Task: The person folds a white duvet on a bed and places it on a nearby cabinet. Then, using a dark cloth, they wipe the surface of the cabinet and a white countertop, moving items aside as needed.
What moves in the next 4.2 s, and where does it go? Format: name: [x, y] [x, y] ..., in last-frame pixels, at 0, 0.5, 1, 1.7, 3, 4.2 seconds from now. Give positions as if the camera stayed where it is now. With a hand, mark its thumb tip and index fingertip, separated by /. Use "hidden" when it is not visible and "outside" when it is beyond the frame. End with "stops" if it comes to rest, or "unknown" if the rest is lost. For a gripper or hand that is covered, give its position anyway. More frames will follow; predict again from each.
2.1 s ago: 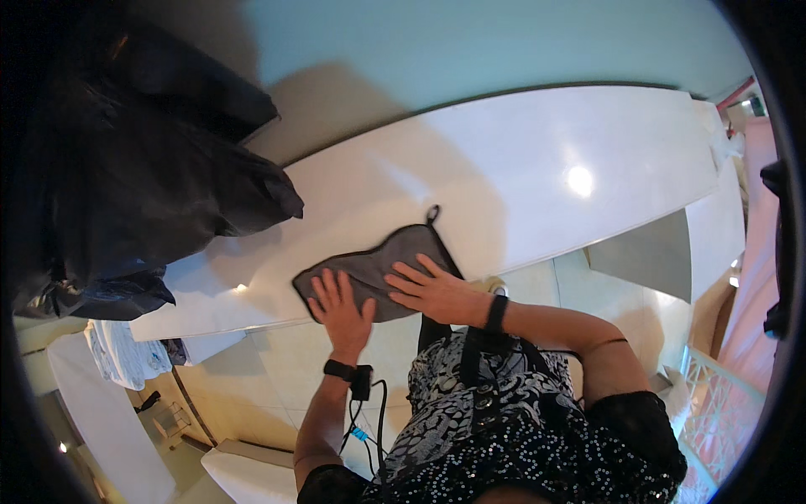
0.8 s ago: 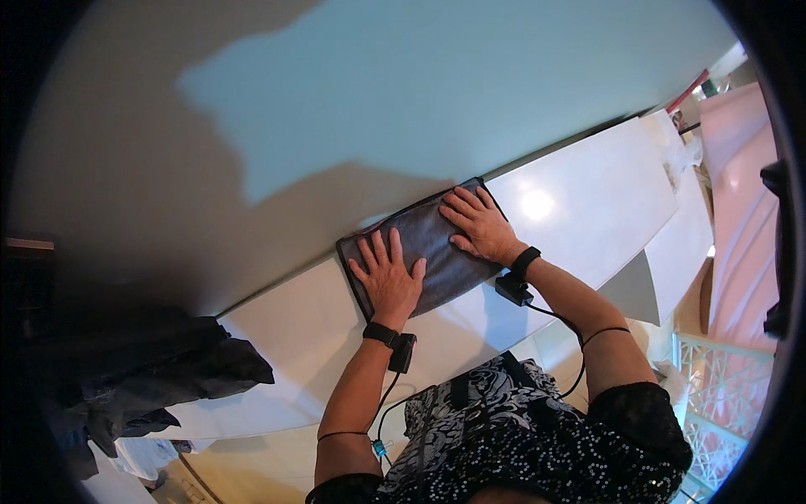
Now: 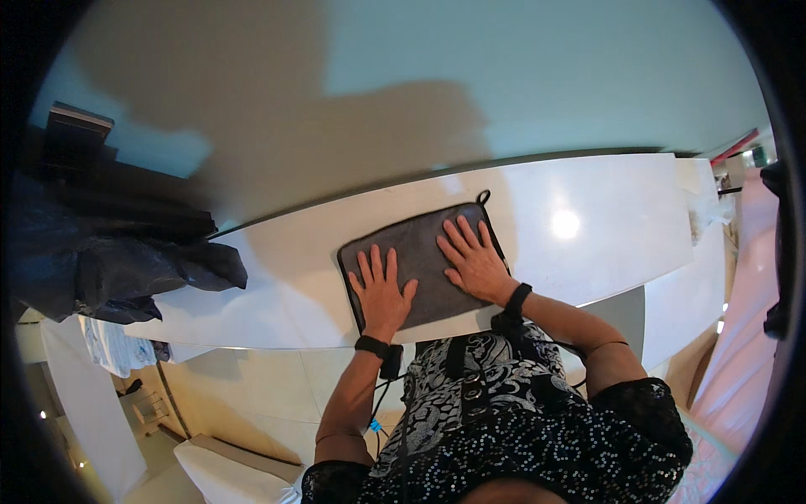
dark gray cloth with black trim: [422, 267] [427, 279] [437, 284] [421, 240] [366, 166] [404, 64]
left hand: [413, 280]/[390, 250] [359, 267]/[342, 246] [372, 276]/[362, 267] [341, 230]/[337, 222] [303, 163]/[282, 161] [264, 90]/[244, 71]
right hand: [447, 272]/[441, 238] [481, 230]/[478, 205] [485, 241]/[484, 230] [487, 193]/[489, 198] [433, 128]/[425, 113] [549, 45]/[544, 32]

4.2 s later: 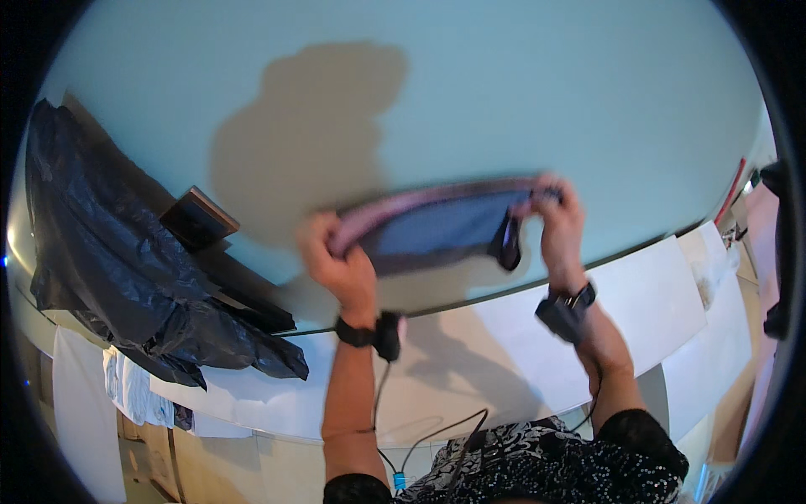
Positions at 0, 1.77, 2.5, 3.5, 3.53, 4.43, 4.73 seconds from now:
dark gray cloth with black trim: [435, 227] [400, 314] [461, 346] [447, 343] [448, 345] [457, 383] [458, 384]
left hand: [340, 236]/[330, 221] [361, 340]/[353, 328] [393, 356]/[384, 339] [446, 383]/[433, 349] [444, 391]/[433, 356] [438, 428]/[440, 402] [440, 426]/[443, 401]
right hand: [534, 195]/[530, 185] [439, 295]/[419, 281] [532, 312]/[533, 283] [476, 371]/[466, 337] [480, 377]/[469, 344] [515, 403]/[507, 394] [507, 413]/[488, 387]

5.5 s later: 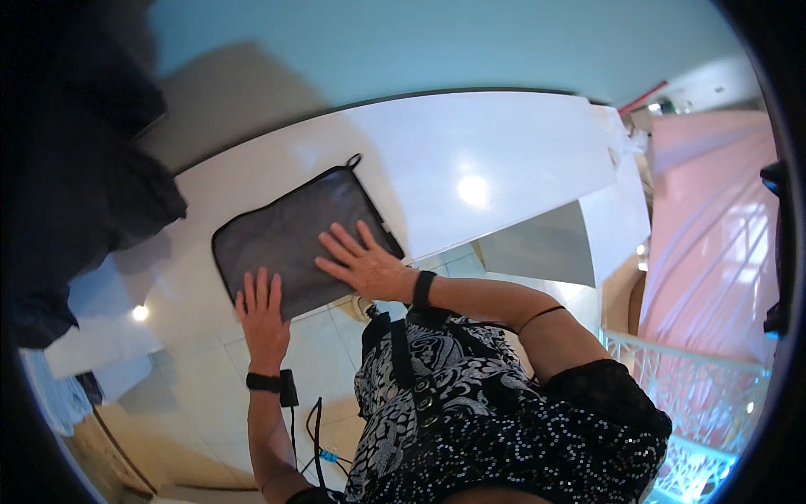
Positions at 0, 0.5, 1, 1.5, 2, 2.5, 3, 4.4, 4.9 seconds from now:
dark gray cloth with black trim: [302, 243] [333, 238] [454, 189] [479, 143] [531, 117] [552, 101] [567, 115] [623, 248] [632, 232]
left hand: [284, 313]/[278, 275] [309, 300]/[305, 263] [415, 255]/[423, 211] [436, 198]/[445, 155] [495, 166]/[503, 129] [533, 131]/[528, 103] [540, 152]/[546, 125] [591, 282]/[599, 255] [608, 273]/[612, 249]
right hand: [348, 285]/[320, 259] [365, 284]/[341, 268] [474, 232]/[460, 211] [484, 185]/[476, 159] [530, 149]/[528, 122] [543, 109]/[545, 92] [559, 143]/[564, 119] [613, 265]/[619, 241] [622, 248]/[626, 225]

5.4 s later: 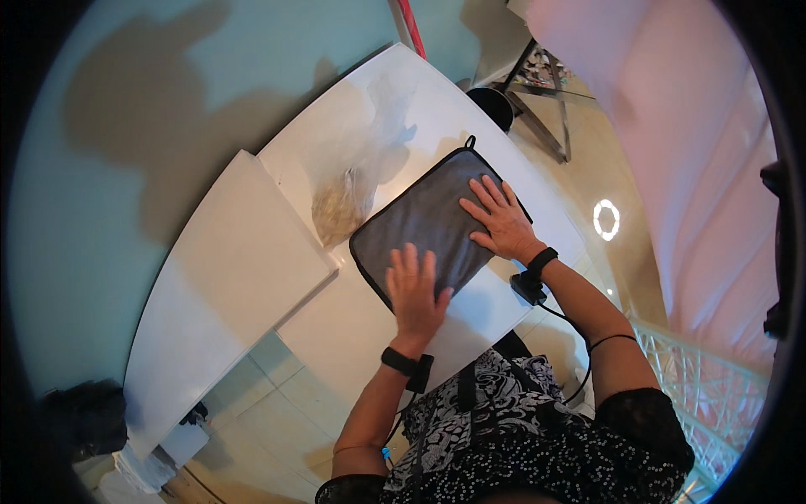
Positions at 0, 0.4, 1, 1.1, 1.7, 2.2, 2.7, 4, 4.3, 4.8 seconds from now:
clear plastic bag of nuts: [344, 193] [344, 193] [279, 189] [271, 196] [424, 296] [411, 341] [380, 384] [380, 347] [402, 306] [447, 359]
left hand: [447, 287]/[424, 252] [362, 177]/[297, 170] [260, 211]/[268, 202] [255, 227]/[258, 213] [416, 324]/[414, 314] [427, 352]/[388, 325] [416, 348]/[413, 330] [354, 333]/[366, 335] [412, 326]/[414, 324] [462, 348]/[459, 345]
right hand: [471, 239]/[463, 203] [472, 236]/[462, 200] [468, 231]/[459, 197] [467, 227]/[459, 192] [416, 358]/[388, 320] [406, 359]/[384, 339] [412, 367]/[388, 357] [430, 305]/[434, 314] [426, 392]/[411, 384] [466, 327]/[455, 325]

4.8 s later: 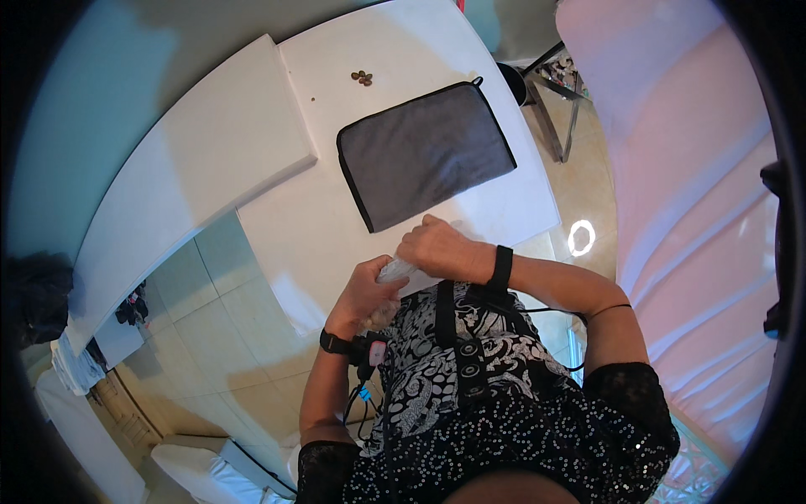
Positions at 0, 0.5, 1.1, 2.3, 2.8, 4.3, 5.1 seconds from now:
clear plastic bag of nuts: [388, 287] [414, 271] [405, 264] [398, 275] [398, 277] [393, 275] [412, 265]
left hand: [406, 281]/[404, 277] [406, 264]/[402, 279] [397, 257]/[401, 262] [395, 261]/[399, 261] [390, 261]/[392, 258] [393, 278]/[394, 272] [364, 268]/[361, 270]
right hand: [416, 262]/[406, 256] [417, 258]/[401, 271] [419, 274]/[426, 280] [419, 273]/[400, 273] [426, 288]/[428, 276] [418, 265]/[426, 253] [379, 307]/[377, 319]

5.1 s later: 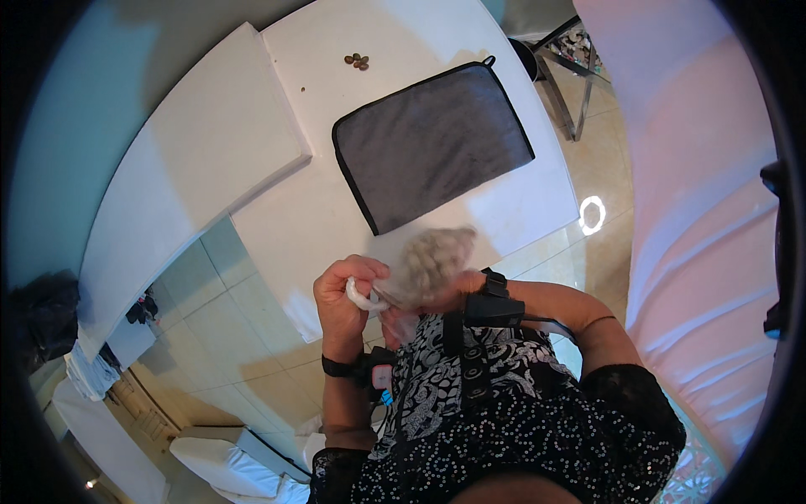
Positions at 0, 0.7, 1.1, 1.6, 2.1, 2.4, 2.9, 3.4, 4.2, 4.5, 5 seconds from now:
clear plastic bag of nuts: [422, 268] [394, 275] [397, 263] [392, 245] [398, 247] [398, 246] [395, 258] [412, 259] [512, 289] [516, 300] [519, 312]
left hand: [370, 278]/[367, 278] [381, 288]/[373, 281] [383, 267]/[381, 255] [379, 261]/[378, 252] [397, 269]/[396, 262] [392, 265]/[384, 254] [393, 273]/[389, 249] [409, 276]/[408, 259] [425, 283]/[432, 278] [387, 260]/[390, 255] [403, 296]/[410, 286]
right hand: [388, 311]/[387, 322] [398, 254]/[394, 253] [395, 257]/[387, 241] [397, 278]/[400, 259] [405, 262]/[406, 251] [403, 259]/[402, 252] [404, 263]/[403, 252] [431, 286]/[424, 264] [529, 300]/[530, 295] [532, 307]/[534, 302] [540, 319]/[541, 316]

